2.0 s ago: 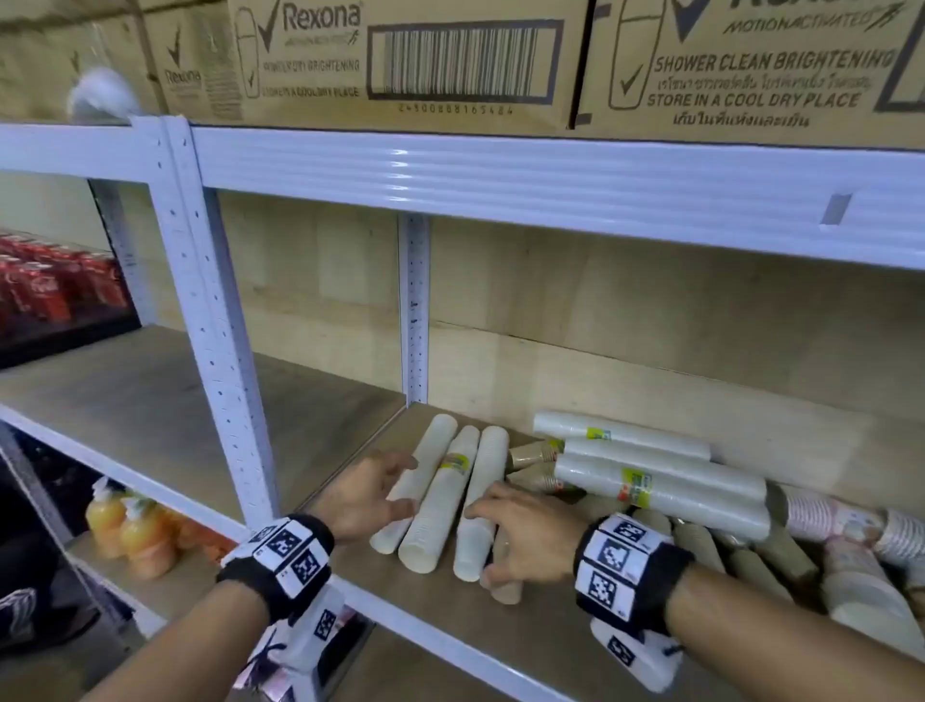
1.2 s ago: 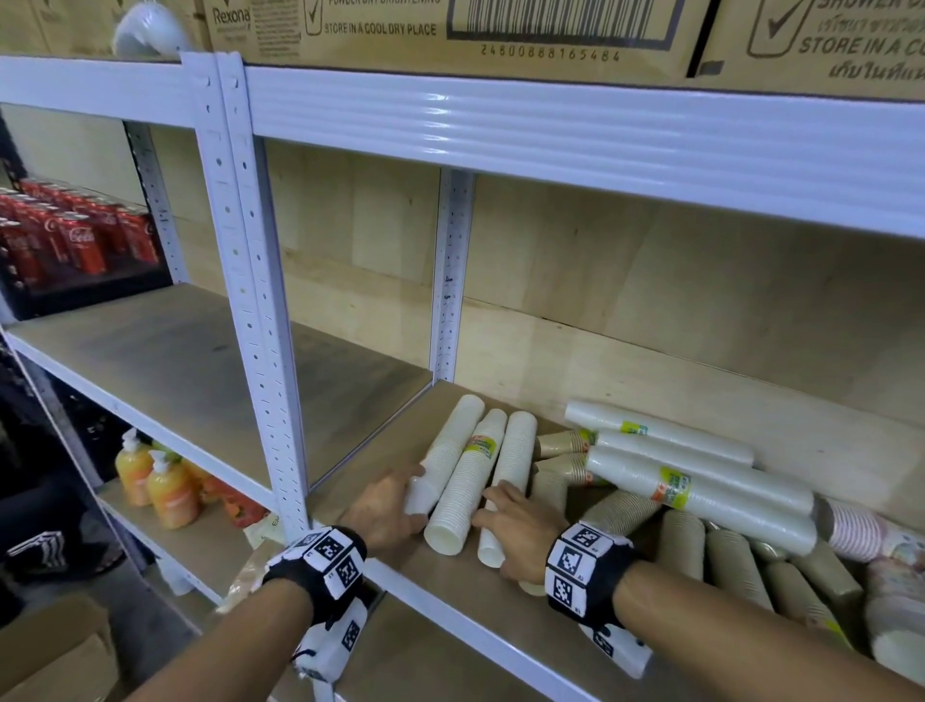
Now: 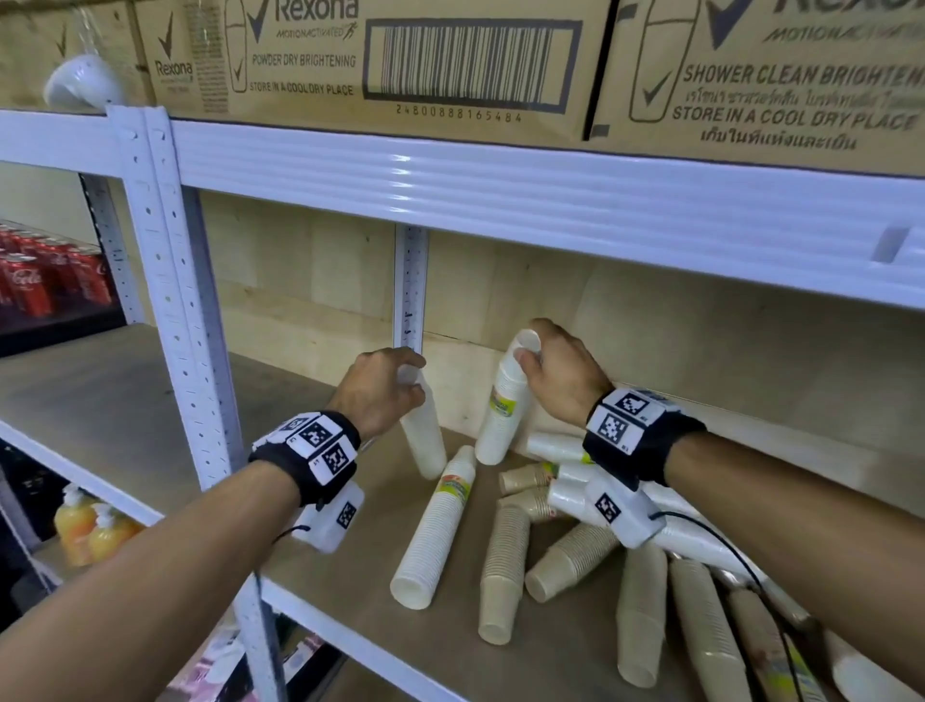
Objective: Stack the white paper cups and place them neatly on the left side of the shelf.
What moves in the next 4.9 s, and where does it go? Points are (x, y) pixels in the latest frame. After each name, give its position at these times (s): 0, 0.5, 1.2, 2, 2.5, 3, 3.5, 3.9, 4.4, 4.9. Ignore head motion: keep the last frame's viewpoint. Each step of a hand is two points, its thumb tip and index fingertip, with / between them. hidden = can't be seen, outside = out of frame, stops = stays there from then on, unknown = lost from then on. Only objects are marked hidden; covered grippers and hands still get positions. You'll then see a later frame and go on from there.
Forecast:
tall stack of white paper cups: (421, 424) (400, 387) (396, 387) (393, 384) (392, 381) (396, 377) (422, 386) stops
tall stack of white paper cups: (506, 401) (444, 380) (431, 397) (428, 395) (428, 394) (430, 392) (445, 409) stops
tall stack of white paper cups: (672, 531) (672, 531) (672, 531) (672, 531) (672, 531) (672, 531) (672, 531) (672, 531) (653, 522) (660, 527)
left hand: (417, 389)/(423, 362) (404, 330)/(410, 313) (420, 333)/(425, 323) (415, 338)/(412, 330) (410, 342)/(419, 320) (415, 341)/(419, 324) (458, 306)/(459, 277) (509, 389)/(507, 366) (466, 518)/(449, 476) (465, 544)/(448, 483)
right hand: (521, 346)/(527, 332) (454, 316)/(459, 311) (438, 334)/(447, 335) (435, 338)/(438, 328) (435, 342)/(437, 332) (436, 340)/(441, 338) (466, 352)/(473, 318) (541, 442)/(547, 405) (598, 520)/(597, 470) (612, 526)/(604, 485)

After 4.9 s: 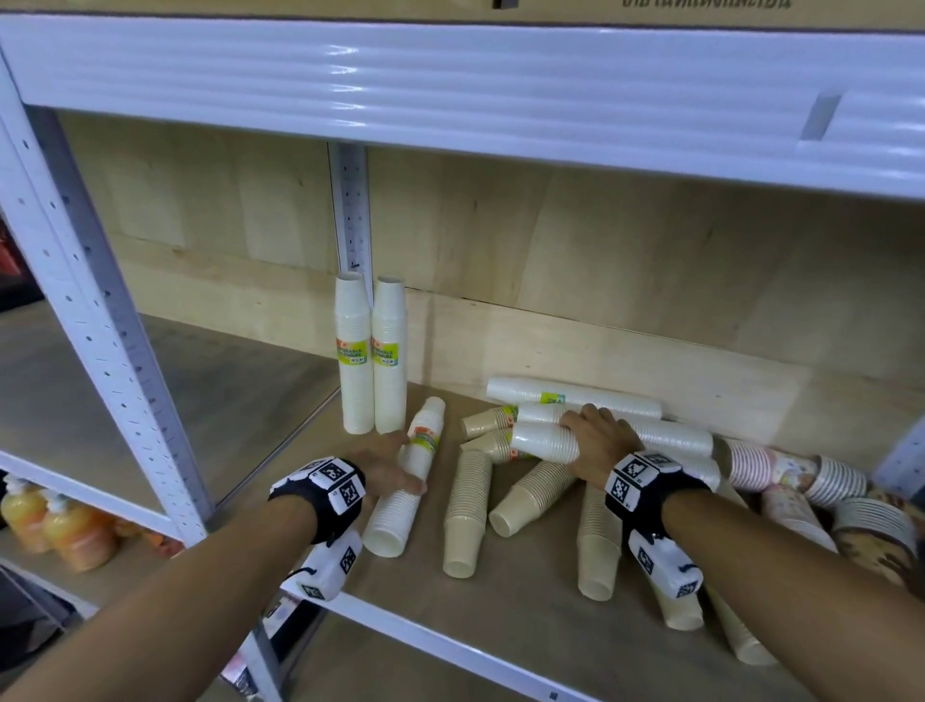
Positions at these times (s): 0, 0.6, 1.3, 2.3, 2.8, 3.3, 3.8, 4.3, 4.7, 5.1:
tall stack of white paper cups: (405, 478) (412, 448) (371, 350) (353, 396) (345, 401) (340, 404) (324, 378) (318, 377) (355, 335) (355, 335)
tall stack of white paper cups: (607, 454) (583, 418) (449, 342) (389, 395) (389, 400) (388, 401) (376, 377) (368, 378) (388, 342) (388, 342)
left hand: (427, 490)/(408, 434) (417, 467)/(407, 409) (381, 400)/(364, 343) (368, 415)/(357, 374) (369, 318)/(367, 298) (364, 322)/(366, 307) (343, 298)/(344, 282) (346, 300)/(348, 285) (379, 254)/(379, 238) (488, 281)/(490, 262)
right hand: (569, 459)/(561, 421) (569, 428)/(560, 390) (425, 323)/(452, 294) (378, 361)/(403, 332) (392, 325)/(386, 293) (385, 324)/(391, 303) (376, 309)/(385, 290) (369, 308)/(377, 285) (417, 278)/(422, 251) (515, 325)/(522, 301)

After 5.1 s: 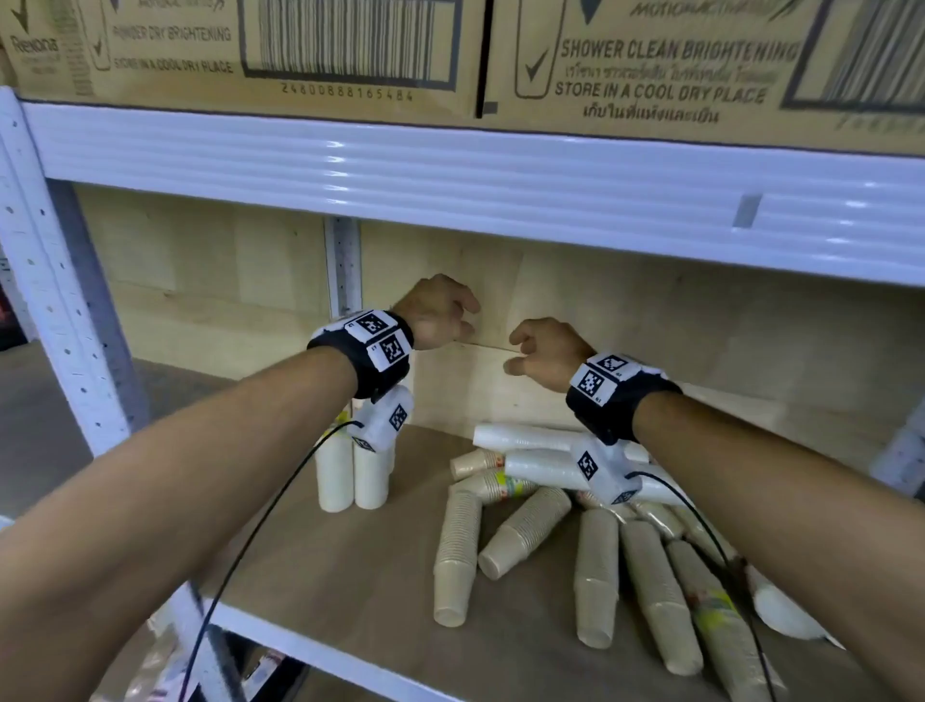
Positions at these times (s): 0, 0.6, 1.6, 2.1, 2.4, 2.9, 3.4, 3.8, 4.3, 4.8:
tall stack of white paper cups: (535, 439) (535, 439) (562, 405) (581, 374) (583, 410) (418, 462) (294, 482) (288, 479) (293, 475) (298, 473)
tall stack of white paper cups: (556, 469) (556, 469) (600, 457) (608, 406) (623, 373) (501, 450) (370, 471) (340, 482) (333, 487) (329, 488)
left hand: (476, 327)/(478, 308) (505, 437)/(508, 401) (501, 446)/(506, 417) (539, 378)/(537, 353) (532, 328)/(531, 299) (433, 319)/(425, 287) (337, 370)/(335, 336) (330, 387)/(329, 355) stops
right hand: (502, 368)/(509, 344) (553, 460)/(554, 426) (570, 480)/(560, 442) (602, 434)/(602, 391) (597, 388)/(610, 348) (462, 382)/(490, 346) (368, 421)/(398, 379) (346, 439)/(373, 395) (340, 378)/(367, 355) (347, 374)/(356, 360)

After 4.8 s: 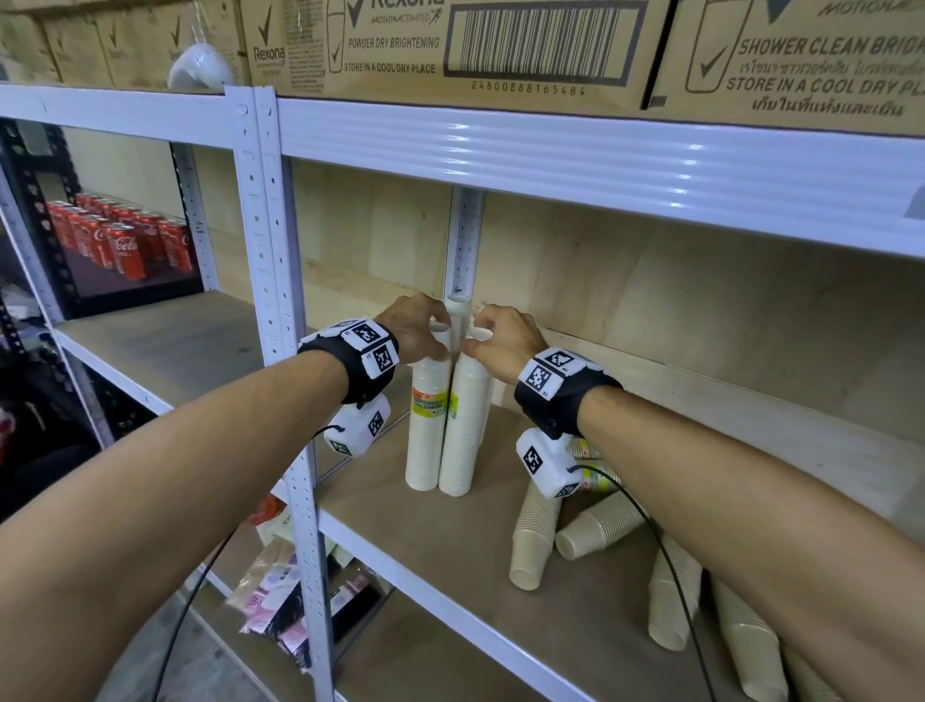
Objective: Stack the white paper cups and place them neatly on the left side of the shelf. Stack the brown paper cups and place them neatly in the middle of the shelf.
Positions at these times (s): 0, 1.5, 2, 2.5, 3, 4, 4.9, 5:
tall stack of white paper cups: (428, 408) (430, 407) (430, 380) stops
tall stack of white paper cups: (464, 415) (479, 421) (539, 432) stops
short stack of brown paper cups: (535, 536) (535, 536) (535, 536) (535, 536) (539, 531) (535, 495) (557, 496) (556, 494)
short stack of brown paper cups: (601, 524) (601, 524) (601, 524) (601, 524) (591, 527) (575, 470) (597, 506) (597, 505)
left hand: (449, 352)/(447, 325) (469, 337)/(465, 306) (553, 330)/(546, 300) (562, 488)/(555, 452) (556, 556)/(533, 506) (526, 475)/(526, 469) (577, 449)/(585, 435) (581, 450)/(581, 435)
right hand: (463, 341)/(471, 330) (486, 342)/(489, 308) (547, 371)/(553, 331) (575, 503)/(574, 450) (584, 558)/(578, 498) (589, 491)/(593, 463) (598, 454)/(599, 440) (599, 454)/(597, 442)

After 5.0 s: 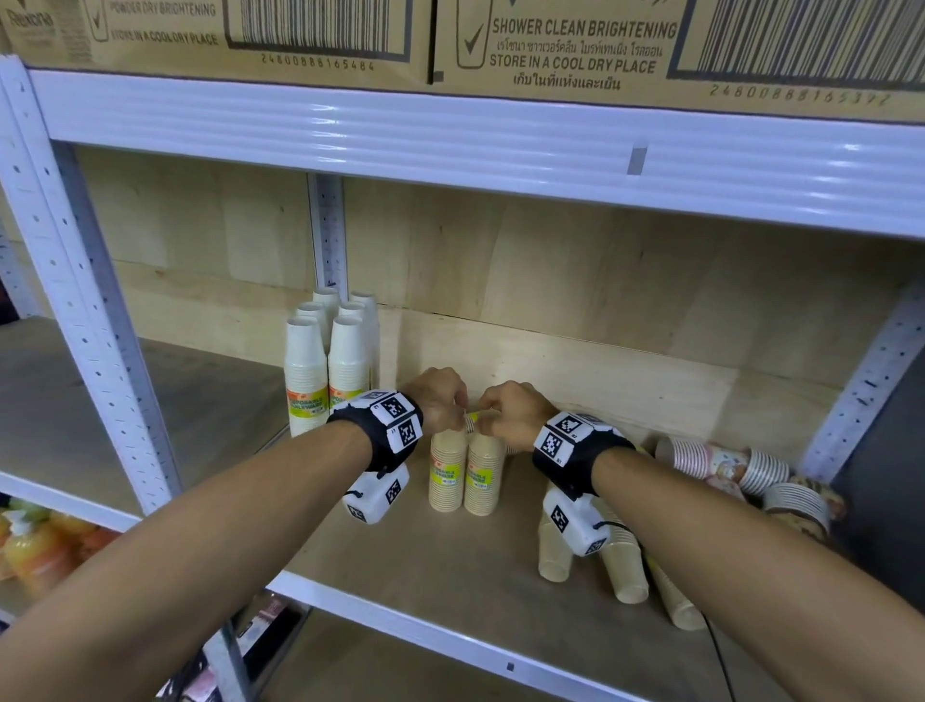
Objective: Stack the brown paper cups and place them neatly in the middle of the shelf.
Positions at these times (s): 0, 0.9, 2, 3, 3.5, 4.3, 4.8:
short stack of brown paper cups: (447, 469) (436, 454) (438, 387) (430, 393) (428, 381) (424, 362) (424, 362)
short stack of brown paper cups: (484, 470) (494, 455) (474, 356) (461, 360) stops
left hand: (462, 422)/(463, 409) (446, 410)/(452, 399) (443, 338)/(442, 332) (439, 335)/(441, 328) (465, 378)/(468, 366) (458, 449)/(453, 443) (457, 449)/(456, 440)
right hand: (478, 423)/(477, 412) (495, 418)/(484, 405) (470, 355)/(458, 350) (464, 362)/(458, 361) (475, 404)/(475, 391) (467, 483)/(464, 450) (478, 487)/(470, 458)

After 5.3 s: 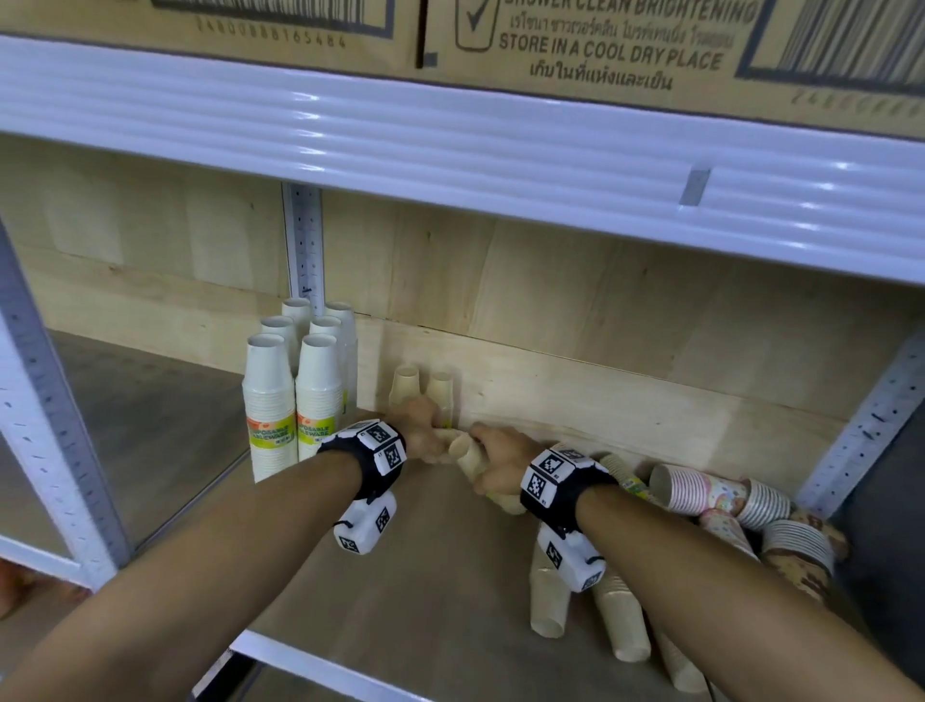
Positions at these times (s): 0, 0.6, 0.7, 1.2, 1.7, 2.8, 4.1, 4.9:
short stack of brown paper cups: (445, 441) (436, 475) (433, 480) (435, 487) (437, 488) (431, 481) hidden (398, 446)
short stack of brown paper cups: (481, 468) (477, 484) (477, 490) (476, 505) (476, 503) (471, 492) (435, 460) (435, 460)
left hand: (449, 445)/(434, 440) (450, 430)/(455, 410) (449, 437)/(456, 417) (451, 438)/(457, 424) (451, 439)/(458, 426) (447, 430)/(453, 415) (478, 400)/(481, 380) (574, 595)/(556, 525)
right hand: (477, 490)/(471, 450) (466, 471)/(478, 439) (464, 477)/(477, 442) (464, 444)/(488, 433) (465, 442)/(481, 431) (471, 435)/(476, 423) (503, 434)/(509, 408) (586, 596)/(610, 544)

